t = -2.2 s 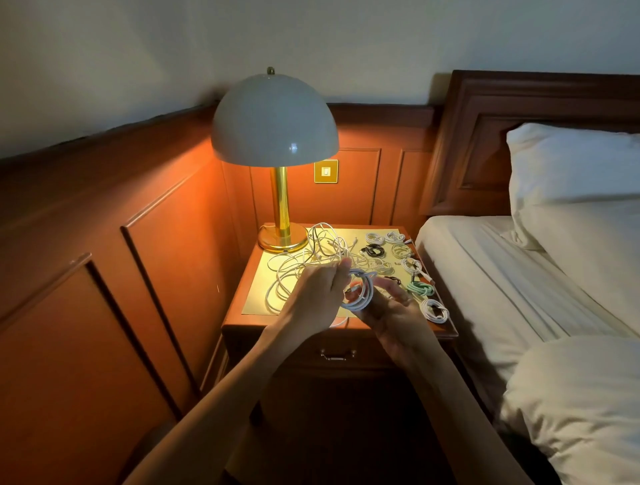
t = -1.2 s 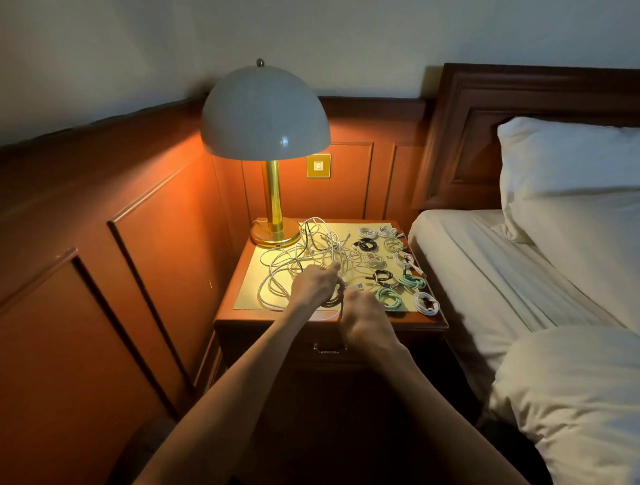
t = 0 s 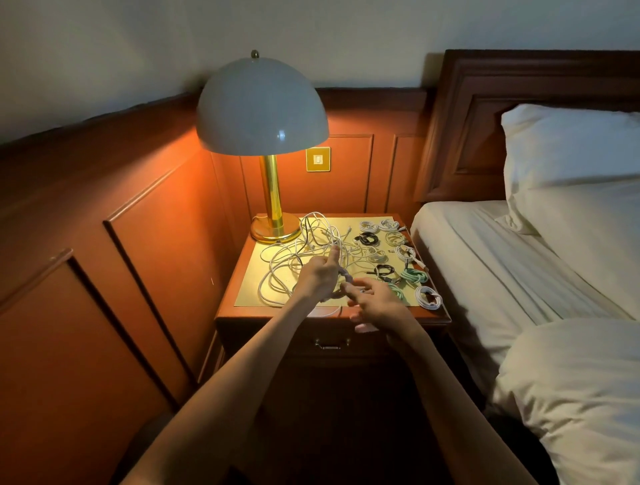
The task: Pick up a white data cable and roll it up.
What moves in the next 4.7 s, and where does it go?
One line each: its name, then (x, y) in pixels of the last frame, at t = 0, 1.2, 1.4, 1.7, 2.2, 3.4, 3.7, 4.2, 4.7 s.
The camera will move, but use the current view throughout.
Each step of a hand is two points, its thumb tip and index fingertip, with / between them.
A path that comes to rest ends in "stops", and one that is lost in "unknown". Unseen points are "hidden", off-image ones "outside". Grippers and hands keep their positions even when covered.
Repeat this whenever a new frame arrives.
white data cable: (342, 281) (367, 270) (371, 245) (373, 202) (364, 214) (360, 208) stops
white data cable: hidden hidden hidden hidden (336, 244) (336, 208) (343, 192) (336, 180) (328, 188)
tangled bunch of cables: (295, 258) (295, 258) (295, 258) (320, 255) (314, 260) (317, 262) (317, 256) (318, 254) (317, 262)
left hand: (336, 243)/(347, 277) (368, 249)/(368, 263) (362, 222)/(360, 238) (341, 206)/(341, 214) (330, 205)/(330, 209) (328, 228)/(327, 213) (318, 210)/(316, 194) (324, 195)/(322, 207) (321, 232)/(320, 230)
right hand: (343, 286)/(347, 282) (382, 268)/(377, 264) (387, 247)/(384, 246) (381, 206)/(383, 208) (372, 212)/(383, 206) (352, 182)/(354, 180) (368, 166)/(369, 170) (347, 190)/(348, 181) (337, 167)/(333, 173)

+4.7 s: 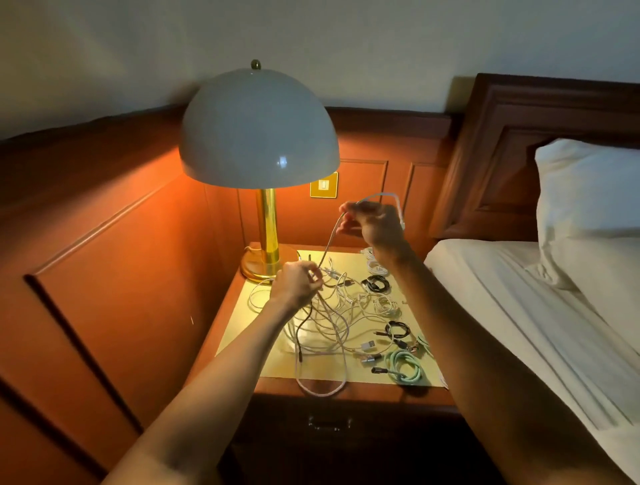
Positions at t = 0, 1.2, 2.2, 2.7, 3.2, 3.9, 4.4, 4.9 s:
white data cable: (335, 230) (332, 226) (341, 195) (310, 208) (321, 200) (374, 192) (392, 204) (364, 431)
tangled bunch of cables: (316, 322) (313, 315) (300, 313) (297, 308) (297, 308) (297, 315) outside outside
left hand: (324, 281)/(322, 278) (314, 288)/(308, 283) (318, 264)/(318, 258) (306, 201)/(309, 204) (300, 224)/(294, 200) (285, 269)/(292, 260) (331, 263)/(346, 280) (298, 226)/(303, 266)
right hand: (350, 208)/(344, 215) (324, 221)/(322, 228) (375, 172)/(362, 176) (331, 224)/(316, 230) (326, 213)/(316, 216) (369, 202)/(363, 207) (385, 229)/(379, 232) (400, 407)/(427, 472)

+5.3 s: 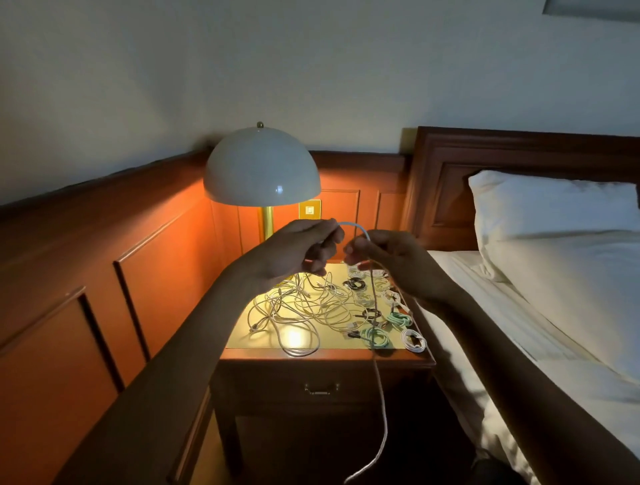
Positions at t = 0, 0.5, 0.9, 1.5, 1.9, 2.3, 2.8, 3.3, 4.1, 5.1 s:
white data cable: (374, 300) (357, 331) (383, 309) (353, 328) (333, 305) (351, 342) (320, 302) (346, 309) (350, 327) (345, 336)
left hand: (334, 222)/(341, 245) (320, 234)/(348, 236) (335, 302)/(346, 321) (335, 294)/(339, 306) (322, 279)/(337, 283) (348, 328)/(349, 349) (311, 282)/(328, 282) (331, 288)/(342, 307) (353, 314)/(348, 342) (343, 313)/(340, 334)
right hand: (358, 240)/(346, 249) (337, 254)/(327, 273) (356, 292)/(359, 292) (337, 335)/(334, 340) (348, 304)/(342, 316) (352, 341)/(352, 344) (332, 351)/(323, 361) (361, 294)/(357, 312) (349, 324)/(355, 311) (353, 318)/(350, 317)

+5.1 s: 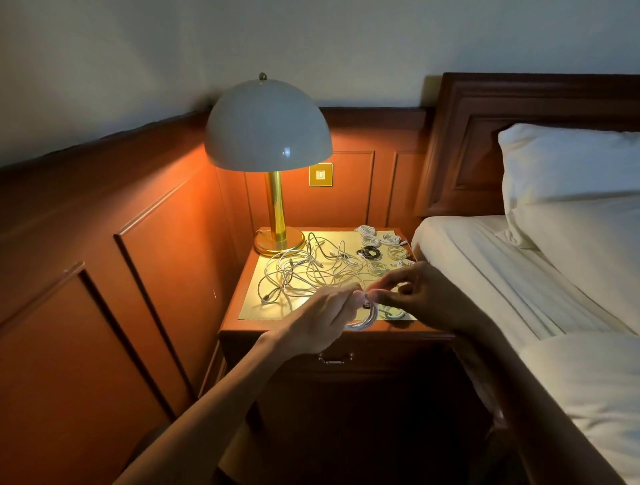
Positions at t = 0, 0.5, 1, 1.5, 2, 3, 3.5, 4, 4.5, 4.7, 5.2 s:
white data cable: (361, 312) (363, 289) (355, 287) (347, 296) (350, 287) (351, 286) (352, 282) (348, 285) (349, 286) (345, 279) (363, 273)
left hand: (359, 288)/(355, 310) (358, 265)/(364, 285) (355, 261)/(353, 265) (348, 265)/(339, 296) (346, 255)/(343, 292) (347, 256)/(342, 289) (346, 252)/(345, 277) (347, 254)/(342, 272) (349, 253)/(351, 278) (344, 262)/(345, 271) (364, 251)/(369, 270)
right hand: (370, 293)/(367, 293) (372, 271)/(363, 270) (361, 287)/(357, 280) (347, 289)/(371, 244) (363, 265)/(363, 258) (374, 280)/(371, 265) (359, 284)/(347, 278) (353, 291)/(364, 273) (352, 297)/(350, 309) (349, 286)/(341, 299) (362, 275)/(362, 293)

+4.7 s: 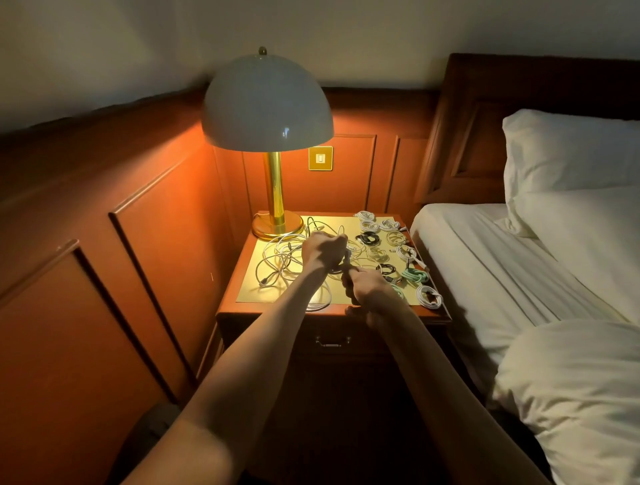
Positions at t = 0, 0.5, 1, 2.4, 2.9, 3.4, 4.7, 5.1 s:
white data cable: (345, 262) (363, 256) (357, 267) (399, 278) (378, 267) (343, 284) (359, 276) (359, 276)
white data cable: hidden hidden hidden (352, 264) (315, 203) (302, 202) (339, 174) (348, 154)
left hand: (344, 245)/(344, 254) (364, 235)/(369, 254) (358, 248)/(359, 254) (345, 271)/(343, 272) (303, 194)/(300, 196) (284, 196)/(286, 191) (335, 218)/(322, 198) (305, 165)/(314, 186)
right hand: (348, 269)/(340, 282) (362, 258)/(361, 277) (366, 265)/(355, 279) (405, 278)/(405, 278) (382, 266)/(384, 269) (348, 280)/(349, 277) (344, 147)/(338, 157) (381, 118)/(374, 127)

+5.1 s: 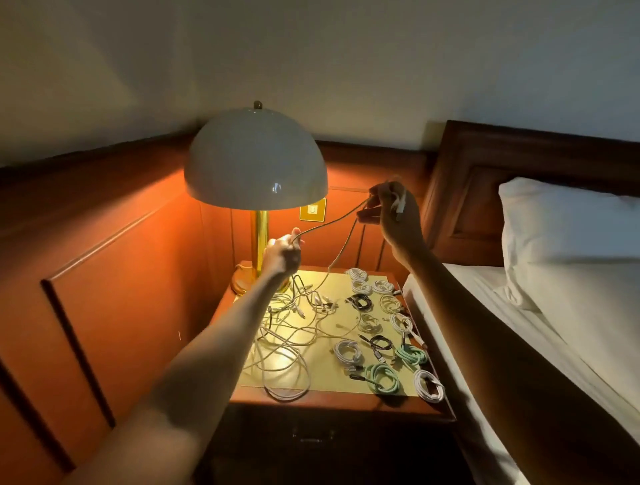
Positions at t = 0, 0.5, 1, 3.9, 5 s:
white data cable: (342, 219) (342, 186) (342, 247) (345, 353) (335, 447)
left hand: (294, 226)/(303, 248) (303, 152)/(323, 164) (360, 182)/(370, 204) (330, 331)/(321, 299) (314, 309)/(313, 300)
right hand: (381, 187)/(373, 195) (372, 200)/(370, 198) (326, 260)/(324, 245) (343, 359)/(340, 354) (347, 367)/(339, 327)

